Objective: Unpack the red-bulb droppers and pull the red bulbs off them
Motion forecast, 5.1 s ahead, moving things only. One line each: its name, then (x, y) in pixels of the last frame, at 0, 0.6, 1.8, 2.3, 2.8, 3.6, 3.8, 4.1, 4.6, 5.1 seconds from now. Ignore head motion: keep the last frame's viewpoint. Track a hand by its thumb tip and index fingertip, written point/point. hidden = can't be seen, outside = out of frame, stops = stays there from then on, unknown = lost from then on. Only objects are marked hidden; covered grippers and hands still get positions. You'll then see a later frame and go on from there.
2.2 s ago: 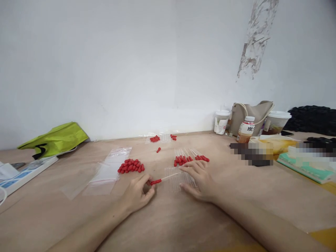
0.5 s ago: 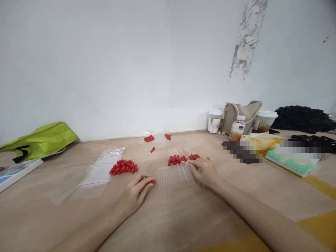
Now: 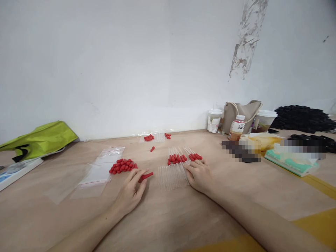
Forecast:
red rubber bulb: (148, 176) (128, 152) (126, 146) stops
red rubber bulb: hidden hidden (169, 161) (170, 157) (154, 183) (160, 192) (161, 194) (143, 179) (121, 148) (119, 159)
clear dropper tube: hidden hidden hidden hidden (168, 181) (168, 191) (168, 192) (182, 161) (188, 170) hidden
left hand: (145, 181)/(150, 170) (131, 153)/(129, 151) (160, 155)/(159, 156) (175, 158)/(170, 160) (149, 184)/(149, 184) (158, 192)/(157, 197) (156, 194)/(158, 198) (141, 179)/(144, 180) (121, 149)/(120, 145) (127, 157)/(124, 158)
right hand: (188, 169)/(185, 169) (180, 177)/(182, 169) (192, 161)/(193, 169) (191, 161)/(194, 170) (178, 179)/(175, 167) (174, 189)/(175, 193) (175, 190)/(174, 193) (190, 164)/(187, 165) (191, 168)/(187, 169) (187, 172)/(185, 170)

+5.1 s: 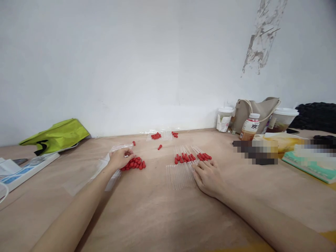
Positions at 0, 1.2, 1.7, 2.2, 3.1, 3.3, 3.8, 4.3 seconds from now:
red rubber bulb: hidden (178, 158) (175, 157) (161, 182) (170, 186) (161, 179) (137, 151) (133, 149)
clear dropper tube: hidden hidden hidden (174, 174) (176, 184) (185, 177) (199, 156) (197, 166)
left hand: (135, 154)/(133, 155) (180, 161)/(172, 161) (175, 160)/(169, 162) (157, 182)/(158, 181) (171, 185)/(166, 187) (161, 180)/(160, 183) (135, 153)/(138, 150) (134, 151)/(132, 148)
right hand: (195, 171)/(193, 169) (214, 193)/(215, 172) (203, 189)/(210, 174) (184, 182)/(183, 166) (182, 183)/(184, 185) (191, 177)/(190, 180) (205, 159)/(201, 159) (202, 168)/(197, 164)

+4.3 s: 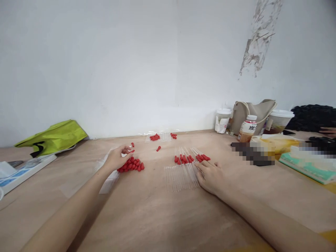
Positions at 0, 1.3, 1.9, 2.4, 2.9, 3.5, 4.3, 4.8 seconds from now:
red rubber bulb: (131, 151) (136, 146) stops
red rubber bulb: hidden hidden (159, 176) (166, 182) (166, 188) (155, 176) (142, 164) hidden
clear dropper tube: hidden hidden (173, 175) (174, 182) (173, 187) (191, 158) (195, 170) hidden
right hand: (200, 170)/(195, 166) (201, 160)/(200, 166) (197, 164)/(190, 160) (178, 183)/(174, 180) (179, 186)/(178, 187) (197, 162)/(192, 159) (197, 167)/(194, 168) (190, 177)/(191, 170)

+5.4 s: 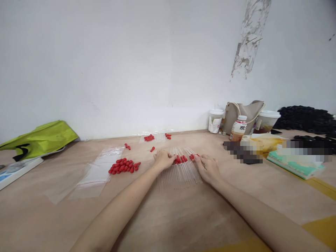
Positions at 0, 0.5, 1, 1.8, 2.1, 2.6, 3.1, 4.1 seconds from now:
red rubber bulb: (175, 161) (174, 160) (153, 187) (158, 192) (144, 177) (128, 156) (131, 162) hidden
clear dropper tube: hidden hidden (169, 186) (165, 191) (183, 168) (181, 171) hidden hidden
left hand: (176, 155)/(172, 161) (176, 154)/(172, 160) (150, 188)/(152, 186) (155, 192)/(157, 195) (141, 179)/(146, 176) (127, 158)/(128, 151) (137, 160)/(135, 163) (175, 162)/(167, 164)
right hand: (196, 157)/(195, 165) (195, 157)/(195, 165) (173, 186)/(170, 175) (171, 190)/(173, 192) (185, 169)/(181, 170) (182, 169)/(179, 170) (174, 185)/(176, 174) (192, 161)/(191, 167)

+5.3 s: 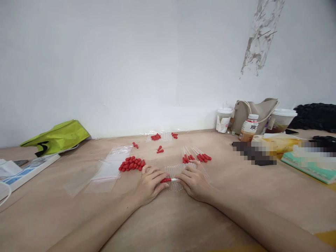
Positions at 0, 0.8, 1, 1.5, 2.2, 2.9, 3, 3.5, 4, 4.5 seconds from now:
red rubber bulb: (166, 180) (168, 185) (168, 185) (156, 173) (147, 163) hidden hidden hidden hidden hidden
clear dropper tube: (175, 180) (175, 184) (175, 185) (187, 168) (187, 175) hidden hidden hidden hidden hidden
red rubber bulb: hidden hidden hidden hidden hidden (184, 160) (184, 160) (185, 157) (161, 174) (165, 177)
left hand: (168, 183)/(170, 176) (165, 183)/(166, 189) (164, 184)/(166, 189) (150, 177)/(158, 171) (150, 162)/(150, 163) (164, 161)/(163, 160) (174, 158)/(170, 160) (188, 155)/(181, 159) (159, 176)/(159, 175) (161, 178)/(161, 177)
right hand: (179, 179)/(176, 179) (182, 183)/(181, 186) (183, 184)/(181, 186) (190, 169)/(185, 167) (181, 178)/(182, 174) (193, 165)/(192, 166) (199, 159)/(197, 162) (203, 157)/(202, 159) (183, 172)/(182, 162) (177, 177)/(174, 175)

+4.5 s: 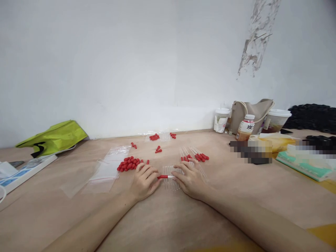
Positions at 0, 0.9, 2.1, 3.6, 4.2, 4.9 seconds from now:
red rubber bulb: (163, 177) (167, 182) (144, 164) hidden hidden hidden
clear dropper tube: (172, 177) (173, 182) (180, 175) hidden hidden hidden
red rubber bulb: hidden hidden hidden (198, 157) (176, 174) (175, 178)
clear dropper tube: hidden hidden hidden (193, 151) (168, 174) (168, 177)
left hand: (159, 178)/(160, 178) (164, 180)/(164, 182) (149, 165)/(147, 163) (163, 177)/(163, 166) (162, 175)/(166, 171) (162, 176)/(164, 177)
right hand: (175, 178)/(172, 175) (179, 180)/(180, 182) (173, 180)/(177, 173) (200, 153)/(202, 157) (180, 174)/(180, 174) (178, 177)/(179, 177)

